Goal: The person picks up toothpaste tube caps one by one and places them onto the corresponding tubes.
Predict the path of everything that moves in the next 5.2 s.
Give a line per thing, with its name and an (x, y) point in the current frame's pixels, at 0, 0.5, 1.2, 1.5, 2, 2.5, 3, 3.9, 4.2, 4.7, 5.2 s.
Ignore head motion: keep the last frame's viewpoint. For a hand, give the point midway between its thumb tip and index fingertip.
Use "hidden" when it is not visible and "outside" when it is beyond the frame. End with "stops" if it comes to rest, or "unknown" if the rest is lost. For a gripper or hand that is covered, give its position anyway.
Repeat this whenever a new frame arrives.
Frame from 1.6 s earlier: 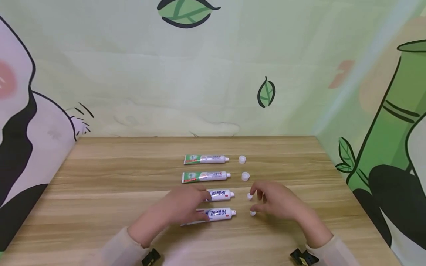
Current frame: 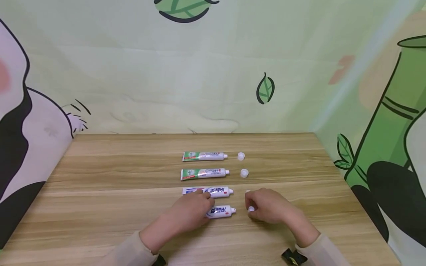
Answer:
white and blue toothpaste tube: (208, 212) (210, 211) (206, 193) (204, 185) (207, 177) (204, 173) (205, 166) (207, 163) stops
small white toothpaste cap: (251, 209) (252, 208) (247, 192) (244, 181) (244, 171) (243, 169) (241, 164) stops
left hand: (208, 206) (208, 205) (206, 189) (205, 182) (208, 176) (206, 170) (207, 163) (210, 161) stops
right hand: (244, 205) (246, 203) (239, 187) (237, 179) (238, 170) (236, 167) (236, 163) stops

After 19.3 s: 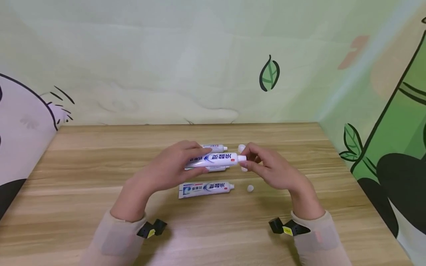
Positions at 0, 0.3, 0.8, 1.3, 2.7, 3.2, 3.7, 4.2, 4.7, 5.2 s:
white and blue toothpaste tube: (209, 160) (211, 159) (213, 157) (214, 158) (209, 187) (209, 194) (209, 200) (208, 204) (209, 209) (208, 211)
small white toothpaste cap: (242, 158) (244, 158) (247, 157) (248, 157) (242, 184) (242, 193) (241, 198) (239, 202) (239, 206) (238, 208)
left hand: (208, 160) (205, 159) (201, 157) (200, 159) (198, 186) (199, 193) (198, 198) (198, 203) (196, 207) (195, 211)
right hand: (236, 161) (239, 161) (242, 160) (243, 160) (238, 184) (239, 191) (239, 196) (238, 200) (238, 204) (237, 205)

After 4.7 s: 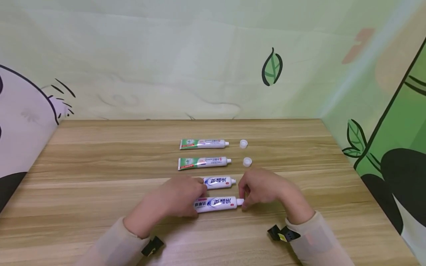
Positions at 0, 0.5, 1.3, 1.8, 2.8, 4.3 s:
left hand: (197, 202) (196, 205) (196, 208) (195, 207) (201, 180) (205, 179)
right hand: (239, 199) (238, 200) (237, 202) (238, 203) (244, 183) (242, 178)

